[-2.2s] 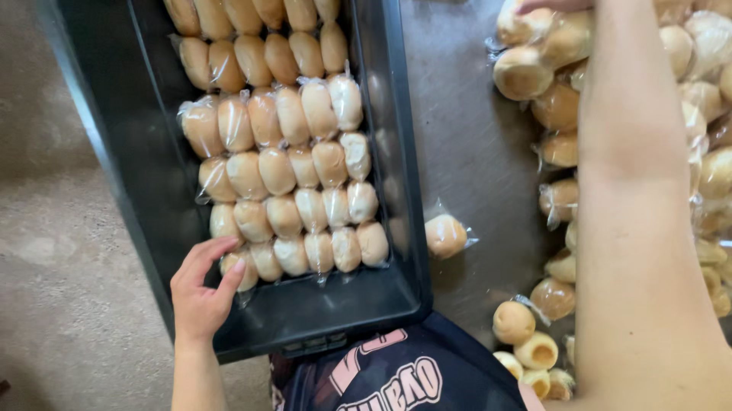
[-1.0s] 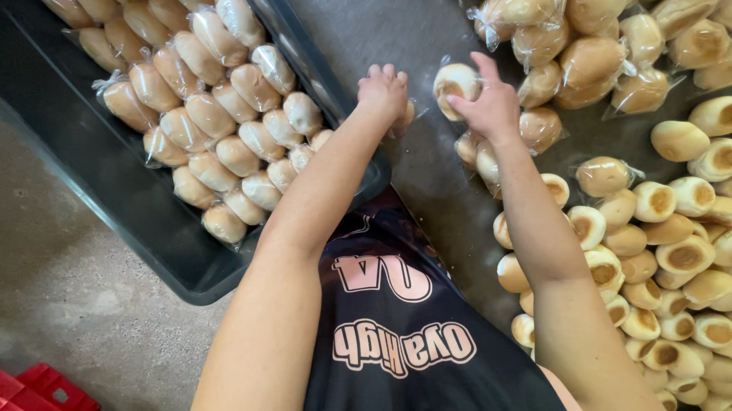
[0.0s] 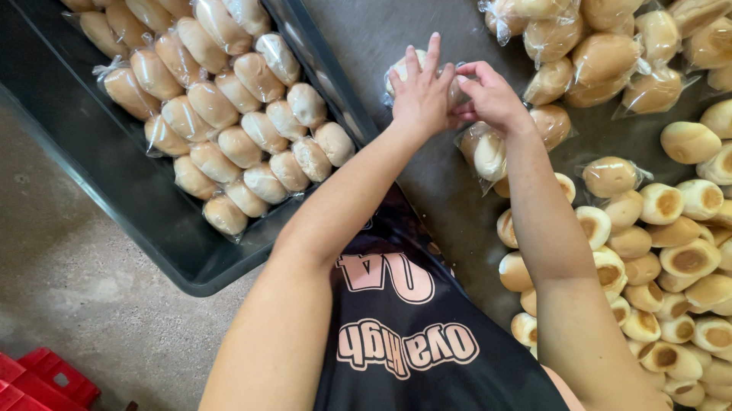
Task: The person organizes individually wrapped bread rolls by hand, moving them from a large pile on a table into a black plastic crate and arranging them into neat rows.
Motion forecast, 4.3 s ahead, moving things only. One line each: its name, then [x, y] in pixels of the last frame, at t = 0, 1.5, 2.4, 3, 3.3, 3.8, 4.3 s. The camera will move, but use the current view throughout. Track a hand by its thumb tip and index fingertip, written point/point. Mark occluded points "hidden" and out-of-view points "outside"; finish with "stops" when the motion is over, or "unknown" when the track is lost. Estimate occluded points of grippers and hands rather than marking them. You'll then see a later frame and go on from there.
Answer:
wrapped golden bread roll: [406, 74] [55, 12] [52, 24] [78, 49] stops
wrapped pale roll with toasted base: [452, 89] [111, 4] [96, 22] [104, 31] stops
wrapped pale bread roll: [489, 154] outside [124, 12] [137, 17] stops
wrapped golden bread roll: hidden hidden [358, 55] [358, 55] [358, 55] [414, 99] [411, 102]
wrapped pale roll with toasted base: hidden hidden [370, 33] [389, 71] [399, 93] [454, 111] [436, 115]
left hand: [446, 132]/[451, 71] [64, 2]/outside [119, 47]/outside [271, 40]/[253, 16] [348, 84]/[344, 42] [421, 107]/[419, 61] [426, 107]/[439, 73]
right hand: [460, 82]/[459, 76] outside [117, 17]/outside [392, 67]/[414, 52] [395, 108]/[423, 85] [442, 118]/[472, 101] [439, 132]/[455, 114]

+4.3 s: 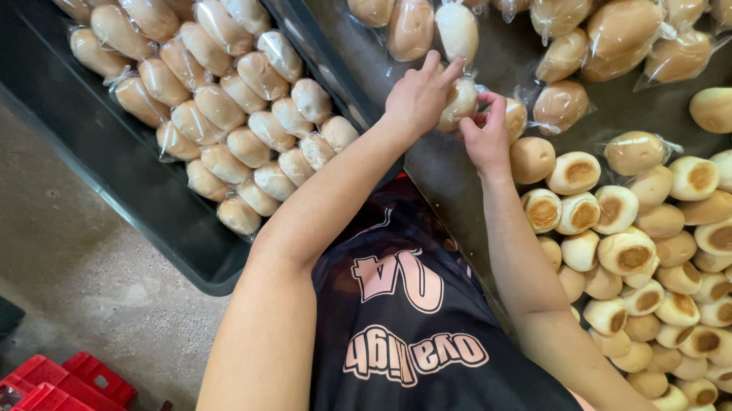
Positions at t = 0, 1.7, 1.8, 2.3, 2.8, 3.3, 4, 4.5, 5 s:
wrapped golden bread roll: [432, 89] hidden [185, 11] outside [152, 9] stops
wrapped pale roll with toasted base: [457, 103] hidden outside outside outside outside outside stops
wrapped round roll with toasted base: [511, 118] [396, 123] [369, 109] outside outside outside stops
wrapped golden bread roll: hidden [362, 43] [362, 43] [362, 43] [362, 43] [362, 43] [397, 63] [405, 81] [403, 85]
wrapped pale roll with toasted base: hidden hidden hidden hidden [369, 57] [369, 57] [441, 88] [464, 132] [448, 128]
right hand: [462, 120]/[478, 100] [388, 121]/[393, 65] [351, 105]/[360, 46] outside outside [295, 120]/[295, 113] [428, 106]/[459, 70] [496, 126]/[468, 100] [465, 119]/[456, 111]

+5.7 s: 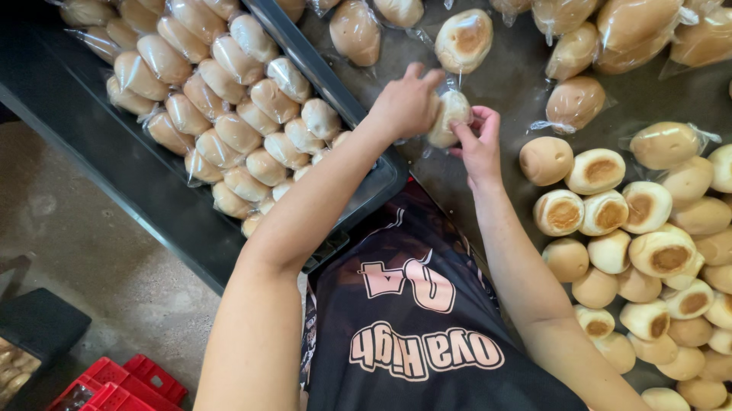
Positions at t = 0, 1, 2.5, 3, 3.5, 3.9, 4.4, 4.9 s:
wrapped golden bread roll: [421, 103] [406, 78] [82, 84] [81, 75] [88, 61] stops
wrapped pale roll with toasted base: [450, 118] [437, 100] [95, 67] [100, 57] [110, 44] stops
wrapped golden-brown bread roll: [574, 104] [574, 93] [118, 47] [103, 40] [116, 28] [127, 18] stops
wrapped light golden bread roll: hidden hidden outside outside outside [403, 35] [506, 133] [469, 118]
wrapped golden bread roll: [355, 32] [355, 32] [355, 32] [355, 32] [355, 32] [402, 72] [449, 112] [440, 111]
wrapped pale bread roll: hidden hidden outside outside outside [391, 9] [386, 32] [386, 32]
left hand: [432, 107]/[438, 72] [438, 131]/[438, 83] [80, 65]/[73, 76] [99, 77]/[56, 48] [102, 29]/[42, 1] [346, 63]/[336, 26] [430, 135]/[439, 82] [449, 114]/[465, 88]
right hand: [454, 122]/[470, 111] [564, 101]/[600, 82] [108, 31]/[124, 29] [99, 35]/[113, 21] outside [381, 60]/outside [499, 144]/[507, 121] [463, 127]/[484, 102]

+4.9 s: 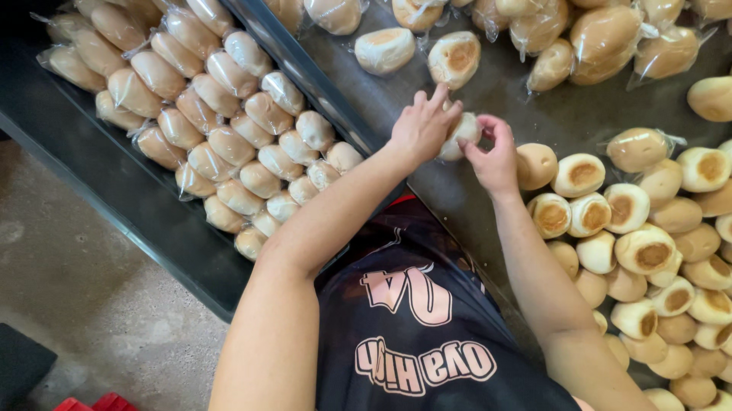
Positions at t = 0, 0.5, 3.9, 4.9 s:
wrapped light golden bread roll: [461, 135] [449, 156] hidden [419, 170]
wrapped golden bread roll: [435, 128] [435, 118] hidden [367, 109]
wrapped oval roll with toasted base: [454, 58] [454, 58] hidden [417, 108]
left hand: [445, 130]/[460, 106] [443, 126]/[453, 99] [126, 58]/[86, 52] outside
right hand: [459, 142]/[478, 120] [449, 169]/[460, 139] unknown

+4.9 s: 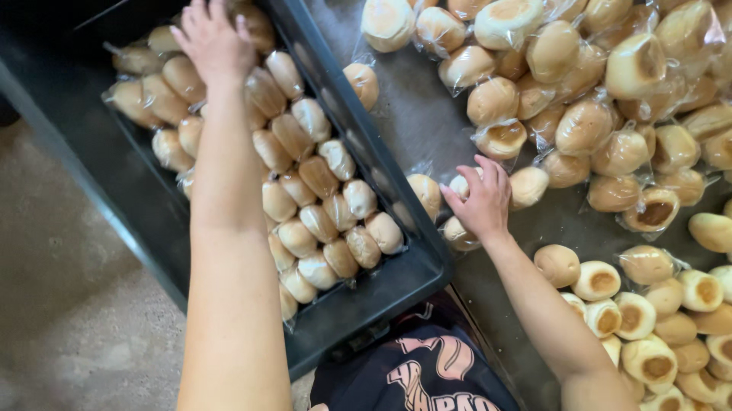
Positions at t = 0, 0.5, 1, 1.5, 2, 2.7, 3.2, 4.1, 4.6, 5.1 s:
wrapped oval roll with toasted base: [467, 185] [457, 189] [476, 207] [476, 207] [476, 207] [466, 214] [491, 168] [502, 141] stops
wrapped round roll with toasted base: [500, 138] [500, 138] [495, 130] [494, 184] [514, 176] [485, 147] [481, 128] [478, 123] stops
wrapped golden bread roll: [492, 100] [492, 100] [492, 100] [496, 110] [494, 115] [478, 114] [466, 96] [462, 93] stops
small wrapped golden roll: [527, 186] [527, 186] [527, 186] [527, 186] [527, 186] [527, 186] [527, 186] [527, 186] [558, 190] [509, 223]
wrapped golden roll with pale underside: [564, 167] [564, 167] [564, 167] [564, 167] [564, 167] [564, 167] [564, 167] [564, 167] [564, 167] [562, 149]
left hand: [243, 23]/outside [269, 26]/outside [372, 93]/[361, 67] [494, 117]/[469, 99] [483, 139]/[492, 98] [480, 168]/[492, 129] [479, 152]/[482, 114] [507, 149]/[476, 106] [499, 152]/[474, 104] [498, 151]/[473, 104]
right hand: [444, 190]/[458, 171] [435, 197]/[448, 180] [487, 132]/[521, 117] [486, 194]/[520, 177] [511, 178]/[544, 168] [454, 223]/[476, 201] [531, 177]/[539, 172] [468, 159]/[522, 146] [545, 192]/[586, 179] [541, 164]/[578, 141]

